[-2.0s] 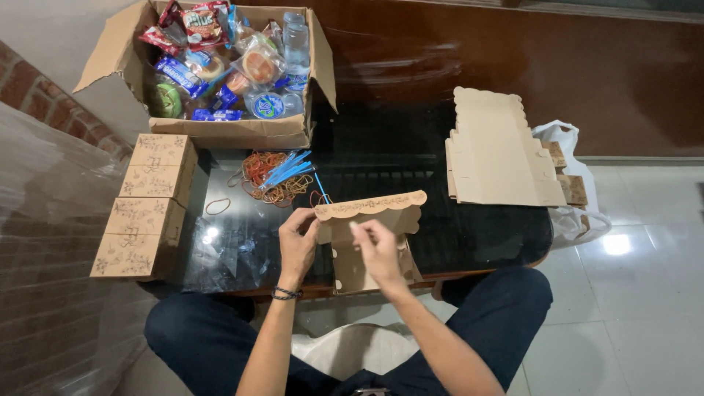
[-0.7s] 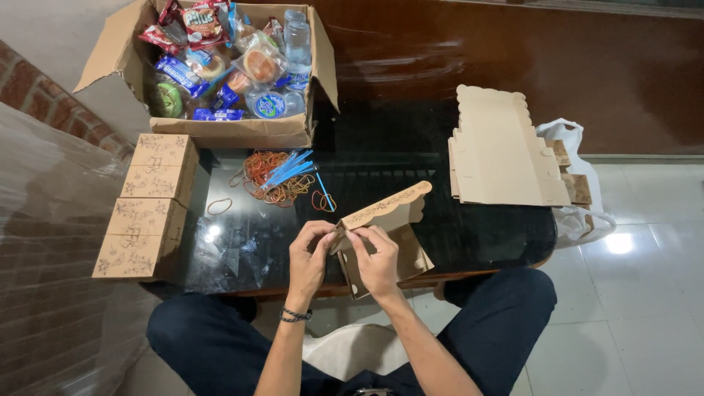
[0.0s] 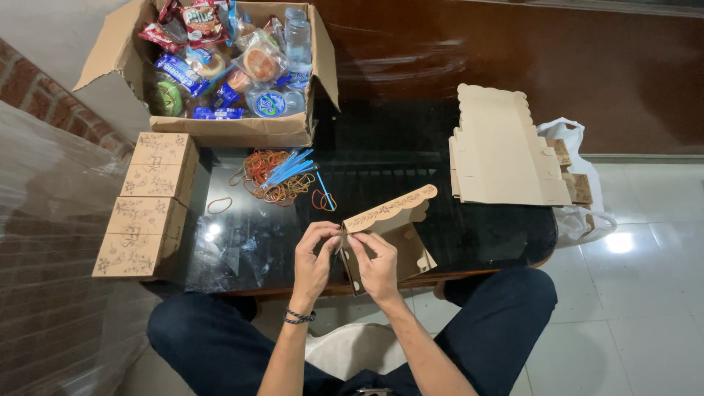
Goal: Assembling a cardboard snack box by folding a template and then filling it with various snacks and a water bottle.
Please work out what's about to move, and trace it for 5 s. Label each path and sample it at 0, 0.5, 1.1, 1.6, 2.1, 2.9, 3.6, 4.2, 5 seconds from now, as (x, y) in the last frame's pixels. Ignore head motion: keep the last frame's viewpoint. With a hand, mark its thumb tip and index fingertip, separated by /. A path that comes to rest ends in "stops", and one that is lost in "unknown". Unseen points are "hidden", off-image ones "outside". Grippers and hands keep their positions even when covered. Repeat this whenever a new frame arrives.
left hand: (339, 236)/(343, 236) (340, 238)/(346, 236) (342, 240)/(347, 233) (341, 240)/(345, 235) (345, 243)/(349, 237) (341, 238)/(347, 237) (340, 240)/(348, 234) (338, 245)/(350, 227) (354, 237)/(349, 219)

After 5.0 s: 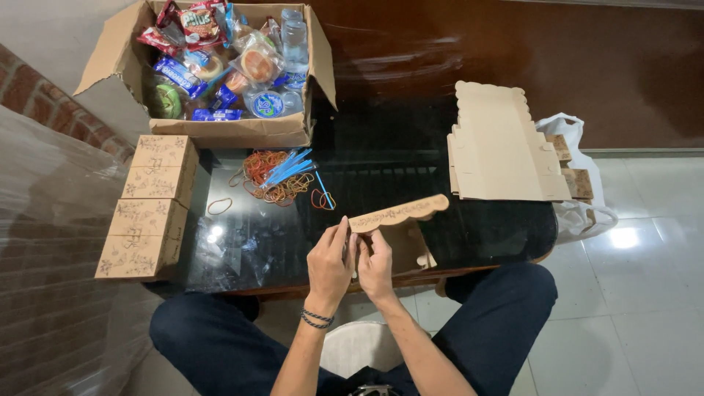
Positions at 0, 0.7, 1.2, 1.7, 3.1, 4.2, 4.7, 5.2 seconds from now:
folded cardboard snack box: (395, 236) (365, 242) (361, 239) (346, 253) (341, 239) stops
left hand: (353, 235)/(348, 217) (316, 227)/(319, 214) (320, 237)/(296, 217) (360, 249)/(368, 245) (366, 238)/(378, 235) (373, 239)/(382, 242) (376, 240)/(383, 244) (373, 239)/(382, 231)
right hand: (357, 236)/(350, 231) (398, 252)/(395, 247) (403, 224)/(399, 204) (382, 246)/(381, 243) (385, 230)/(382, 230) (388, 231)/(385, 233) (388, 233)/(385, 233) (390, 234)/(381, 227)

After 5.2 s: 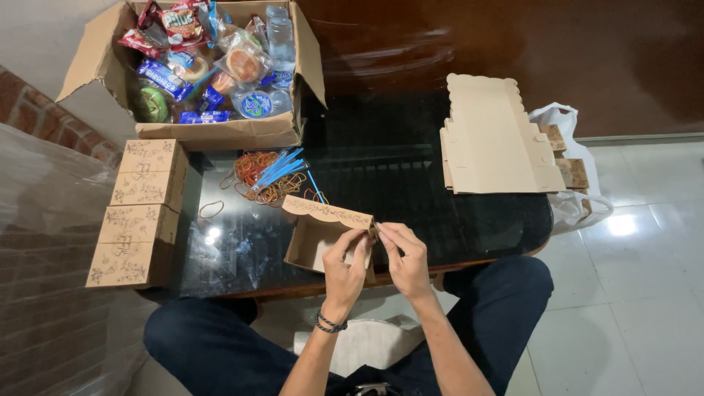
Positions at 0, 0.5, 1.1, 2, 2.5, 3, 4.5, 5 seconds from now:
folded cardboard snack box: (328, 236) (325, 239) (327, 247) (361, 221) (365, 214) (362, 227) (367, 221) (372, 213)
left hand: (365, 239)/(373, 230) (368, 238)/(373, 232) (362, 253)/(369, 239) (339, 272)/(339, 256) (332, 245)/(338, 210) (341, 227)/(341, 209) (318, 244)/(313, 222) (336, 236)/(338, 220)
right hand: (381, 233)/(372, 226) (373, 242)/(368, 225) (374, 236)/(370, 215) (397, 222)/(408, 203) (389, 234)/(386, 205) (385, 231)/(381, 214) (425, 218)/(430, 210) (408, 217)/(402, 220)

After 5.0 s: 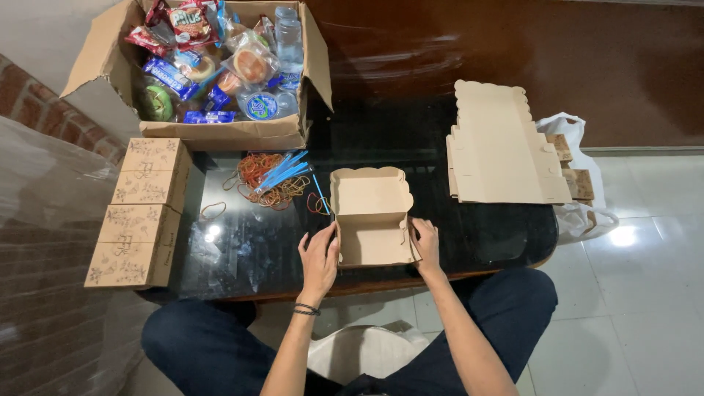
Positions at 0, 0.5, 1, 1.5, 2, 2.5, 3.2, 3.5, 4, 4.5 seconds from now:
wrapped round brown bun: (251, 65) (251, 65) (251, 65) (251, 65) (248, 61) (233, 55) (354, 227) (353, 230) (352, 239) (351, 241)
left hand: (335, 240)/(337, 224) (279, 128)/(255, 107) (276, 109)/(239, 94) (280, 110)/(243, 92) (264, 89)/(266, 85) (277, 110)/(247, 76) (368, 278)/(348, 238) (378, 275)/(354, 246) (387, 265)/(375, 246) (387, 255)/(366, 245)
right hand: (409, 223)/(402, 225) (422, 217)/(421, 210) (422, 216)/(420, 211) (422, 218)/(420, 213) (422, 221)/(420, 212) (420, 219)/(420, 213) (425, 219)/(425, 210) (425, 219)/(424, 211) stops

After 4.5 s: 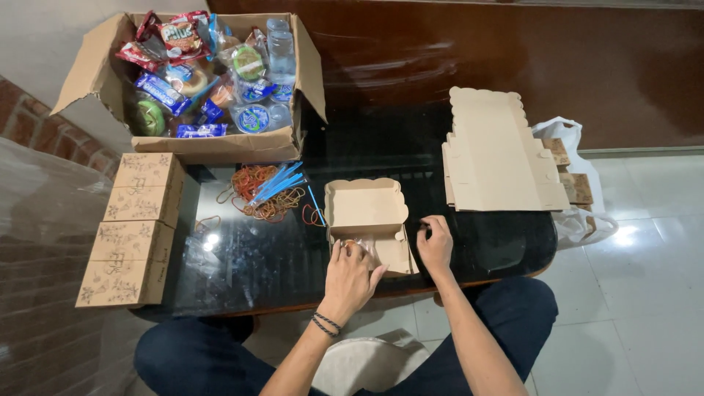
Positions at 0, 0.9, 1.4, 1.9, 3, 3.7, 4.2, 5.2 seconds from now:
clear water cup with blue lid: (253, 119) (253, 119) (258, 117) (259, 117) (373, 244) (385, 253) (389, 254) (385, 247)
left hand: (387, 266)/(366, 256) (292, 149)/(260, 127) (272, 125)/(245, 102) (273, 125)/(244, 94) (379, 234)/(352, 220) (396, 244)/(369, 235) (405, 281)/(396, 255) (386, 275)/(391, 244)

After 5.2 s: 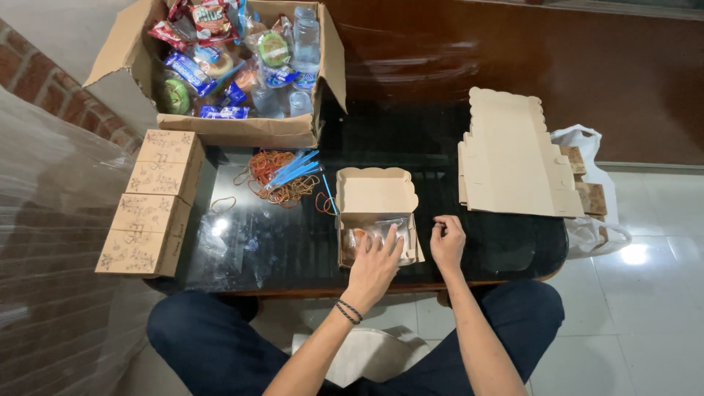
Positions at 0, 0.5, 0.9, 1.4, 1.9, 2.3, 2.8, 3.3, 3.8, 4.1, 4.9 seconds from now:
blue wafer snack packet: (223, 112) (223, 112) (220, 116) (215, 117) (210, 109) (308, 197) (357, 243) (359, 238) (353, 238) stops
blue drinking straw: (329, 194) (329, 194) (329, 194) (329, 194) (329, 194) (329, 194) (329, 194) (329, 194) (329, 194) (329, 194) (329, 166)
left hand: (393, 268)/(400, 237) (374, 208)/(367, 187) (252, 123)/(242, 124) (253, 122)/(236, 124) (234, 133)/(216, 102) (315, 212)/(308, 201) (369, 260)/(362, 254) (392, 268)/(374, 250) (386, 268)/(363, 256) (370, 252)/(362, 240) (323, 186)/(323, 187)

